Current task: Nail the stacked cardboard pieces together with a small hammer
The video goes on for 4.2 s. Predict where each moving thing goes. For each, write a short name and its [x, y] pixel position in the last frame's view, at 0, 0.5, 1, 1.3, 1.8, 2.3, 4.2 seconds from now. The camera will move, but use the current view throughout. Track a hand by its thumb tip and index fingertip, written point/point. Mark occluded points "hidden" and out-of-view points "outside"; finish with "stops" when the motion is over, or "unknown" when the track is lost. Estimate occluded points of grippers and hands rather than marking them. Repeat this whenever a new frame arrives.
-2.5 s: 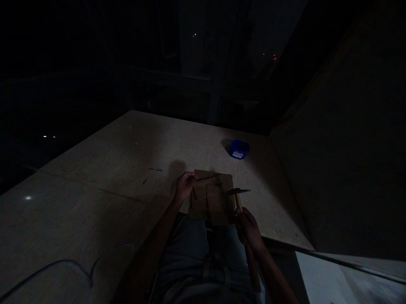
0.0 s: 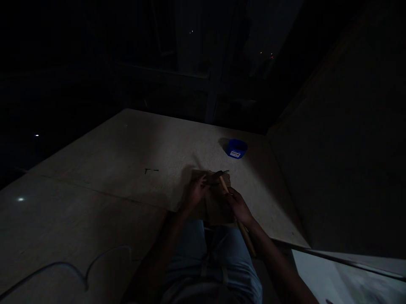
small dark nail: [145, 171] [140, 171] [138, 171] [167, 180] [210, 184] [216, 184] hidden
left hand: [206, 186]/[206, 175] [146, 174]/[144, 174] [149, 176]/[149, 169] [183, 175]/[183, 175] [207, 181]/[208, 180] [210, 184]/[212, 183] [208, 187]/[209, 181]
right hand: [223, 193]/[222, 196] [223, 199]/[223, 204] [224, 198]/[224, 202] [225, 198]/[225, 202] [226, 198]/[228, 202] [226, 196]/[225, 200] unknown

